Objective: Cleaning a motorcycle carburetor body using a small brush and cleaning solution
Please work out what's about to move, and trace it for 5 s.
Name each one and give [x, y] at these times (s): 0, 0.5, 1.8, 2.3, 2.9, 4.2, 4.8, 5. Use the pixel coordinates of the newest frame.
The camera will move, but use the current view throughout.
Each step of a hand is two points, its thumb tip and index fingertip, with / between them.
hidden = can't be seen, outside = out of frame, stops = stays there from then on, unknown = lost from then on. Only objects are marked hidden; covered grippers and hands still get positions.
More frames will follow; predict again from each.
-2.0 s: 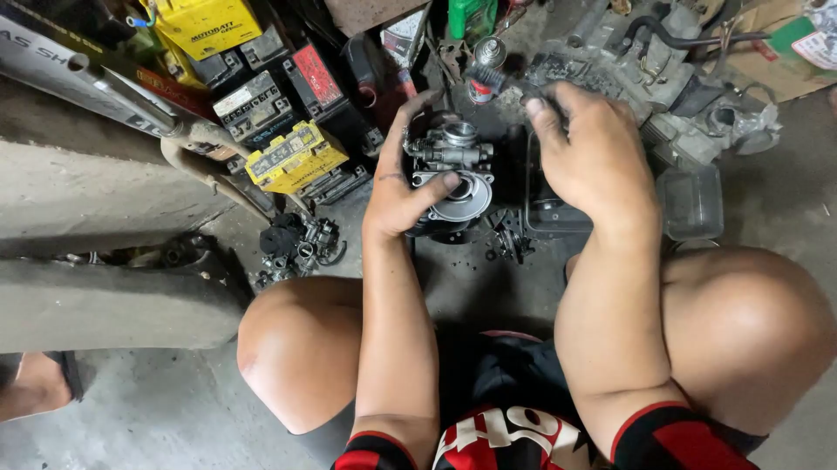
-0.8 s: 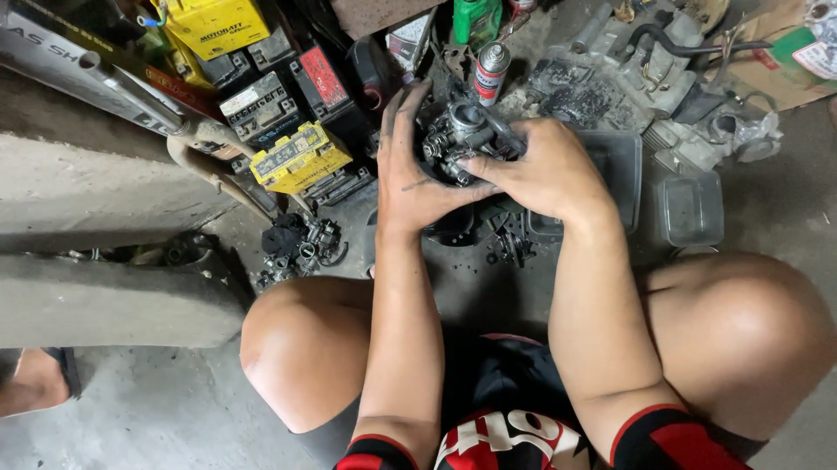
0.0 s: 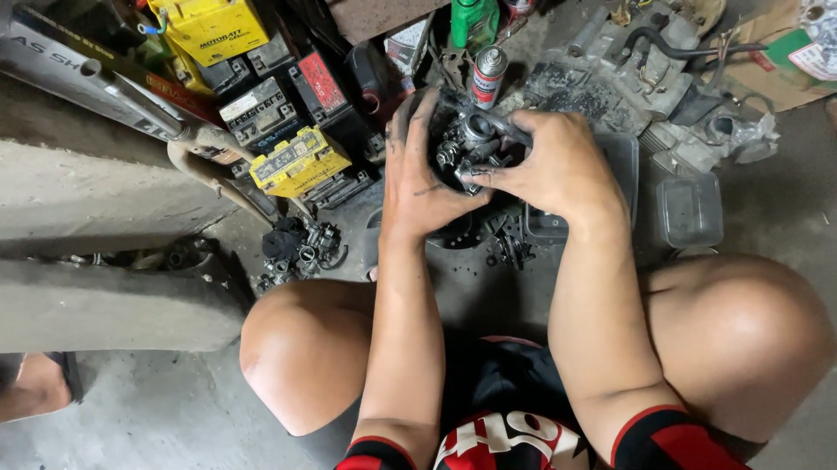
silver metal carburetor body: [468, 150] [468, 144] [409, 130] [405, 129] [413, 133] [436, 155] stops
dark toothbrush: [494, 120] [499, 116] [482, 138] hidden hidden [470, 145] [487, 160] [497, 137]
left hand: [493, 187]/[436, 92] [499, 181]/[424, 83] [367, 128]/[368, 102] [364, 127]/[364, 103] [376, 128]/[374, 103] [424, 141]/[415, 113] [435, 145]/[427, 118] [427, 140]/[417, 114]
right hand: [470, 179]/[494, 119] [464, 152]/[495, 137] [450, 147]/[477, 153] [462, 172]/[474, 165] [462, 179]/[477, 157] [480, 144]/[482, 138] [492, 155]/[494, 149] [506, 134]/[507, 125]

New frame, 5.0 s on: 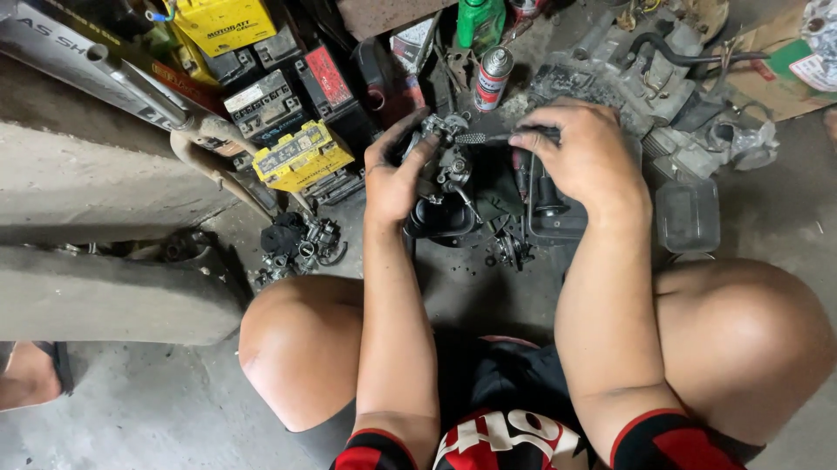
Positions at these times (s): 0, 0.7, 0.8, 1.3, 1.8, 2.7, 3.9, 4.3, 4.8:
dark toothbrush: [505, 136] [506, 142] [513, 144] [512, 135] [513, 137] [520, 124] [510, 135] [491, 136] [493, 139]
left hand: [435, 137]/[425, 110] [422, 140]/[423, 112] [425, 139]/[426, 109] [448, 159]/[429, 98] [447, 163]/[430, 101] [429, 150]/[408, 96] [423, 141]/[406, 99] [407, 136]/[401, 97] [389, 137]/[400, 102]
right hand: [514, 133]/[515, 124] [519, 141]/[516, 135] [529, 145]/[530, 137] [528, 137]/[529, 138] [530, 139]/[531, 135] [537, 123]/[541, 115] [529, 138]/[525, 135] [506, 140]/[500, 141] [503, 136]/[499, 137]

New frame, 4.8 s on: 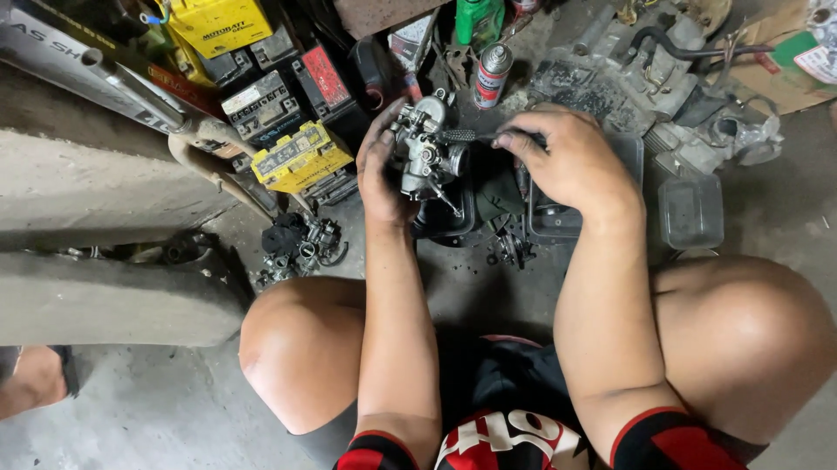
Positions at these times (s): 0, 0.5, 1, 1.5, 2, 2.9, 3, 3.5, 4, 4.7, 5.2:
dark toothbrush: [492, 137] [497, 135] [492, 135] [494, 138] [507, 117] [505, 113] [502, 115] [504, 111] [498, 130] stops
left hand: [387, 137]/[397, 101] [371, 130]/[401, 95] [368, 128]/[393, 116] [369, 121]/[393, 112] [368, 130]/[392, 119] [376, 136]/[409, 108] [378, 136]/[411, 108] [385, 130]/[414, 99] [369, 133]/[400, 104] [370, 130]/[393, 118] [368, 126]/[391, 119]
right hand: [501, 134]/[497, 135] [508, 132]/[506, 133] [502, 128]/[498, 128] [504, 133]/[502, 138] [517, 118]/[509, 121] [513, 115]/[519, 108] [511, 118]/[517, 111] [515, 110]/[512, 109] [507, 127]/[503, 131] [517, 126]/[517, 129] [515, 122]/[513, 127]

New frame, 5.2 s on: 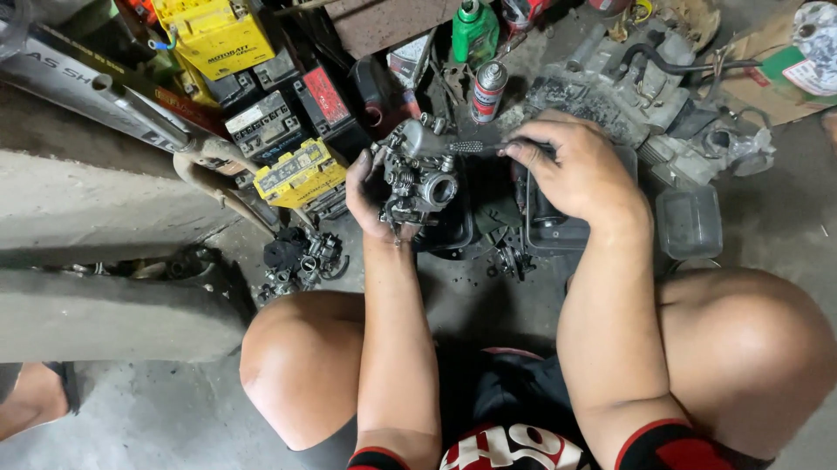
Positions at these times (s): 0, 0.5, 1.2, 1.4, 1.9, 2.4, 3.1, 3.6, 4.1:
dark toothbrush: [497, 148] [489, 146] [483, 152] [483, 151] [484, 153] [477, 147] [497, 155] [501, 140] [484, 152]
left hand: [365, 146]/[388, 139] [361, 151]/[390, 140] [365, 151]/[396, 141] [367, 150]/[398, 140] [372, 147]/[404, 136] [372, 145]/[405, 133] [365, 144]/[394, 136] stops
right hand: [507, 141]/[505, 146] [492, 141]/[492, 141] [488, 150]/[488, 148] [488, 150]/[486, 150] [487, 148]/[486, 152] [482, 142]/[483, 138] [504, 147]/[501, 151] [507, 138]/[506, 137] [491, 146]/[490, 148]

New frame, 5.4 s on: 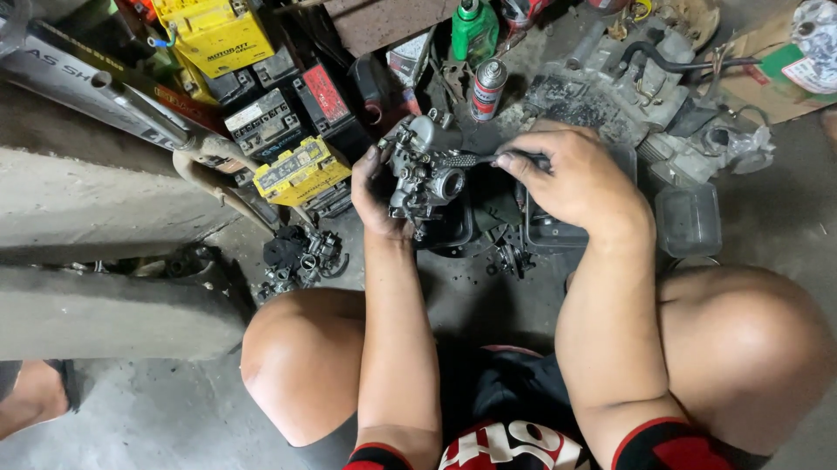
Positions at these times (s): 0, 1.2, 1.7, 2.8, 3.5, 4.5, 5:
dark toothbrush: [490, 159] [493, 153] [495, 158] [506, 154] [501, 169] [509, 162] [510, 163]
left hand: [370, 143]/[401, 114] [376, 149]/[399, 119] [392, 152]/[399, 120] [394, 153]/[405, 122] [393, 152]/[418, 122] [386, 149]/[413, 120] [374, 144]/[402, 122]
right hand: [501, 155]/[498, 155] [506, 150]/[503, 150] [507, 152]/[505, 152] [519, 156]/[521, 147] [513, 169]/[515, 159] [520, 160]/[524, 149] [520, 159]/[522, 153]

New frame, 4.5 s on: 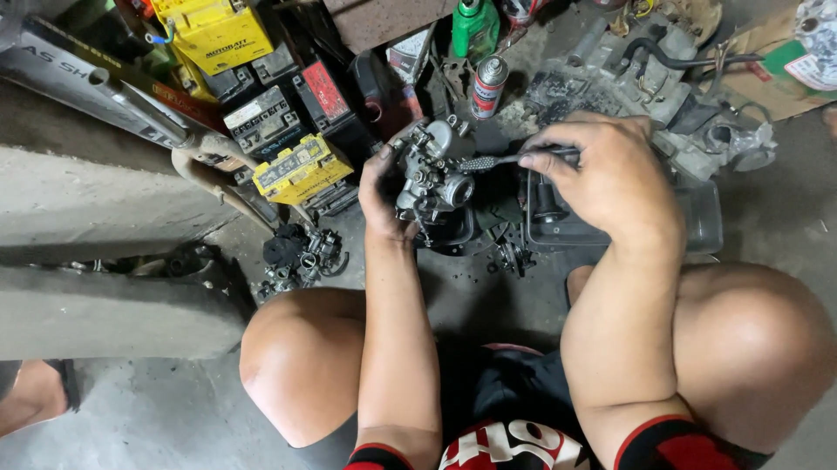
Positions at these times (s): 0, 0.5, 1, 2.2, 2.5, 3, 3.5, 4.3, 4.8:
dark toothbrush: [513, 159] [513, 160] [504, 156] [494, 155] [504, 151] [496, 154] [501, 160] [505, 164] [509, 155]
left hand: [388, 146]/[415, 116] [376, 140]/[404, 119] [368, 146]/[392, 129] [379, 144]/[409, 119] [382, 146]/[414, 117] [399, 151]/[426, 116] [406, 154]/[420, 120] [402, 154]/[414, 118] [399, 154]/[412, 118]
right hand: [524, 158]/[527, 146] [523, 156]/[526, 150] [515, 151]/[513, 149] [508, 147]/[503, 148] [516, 149]/[514, 143] [509, 151]/[508, 148] [516, 155]/[511, 156] [519, 160]/[515, 159] [522, 153]/[518, 152]

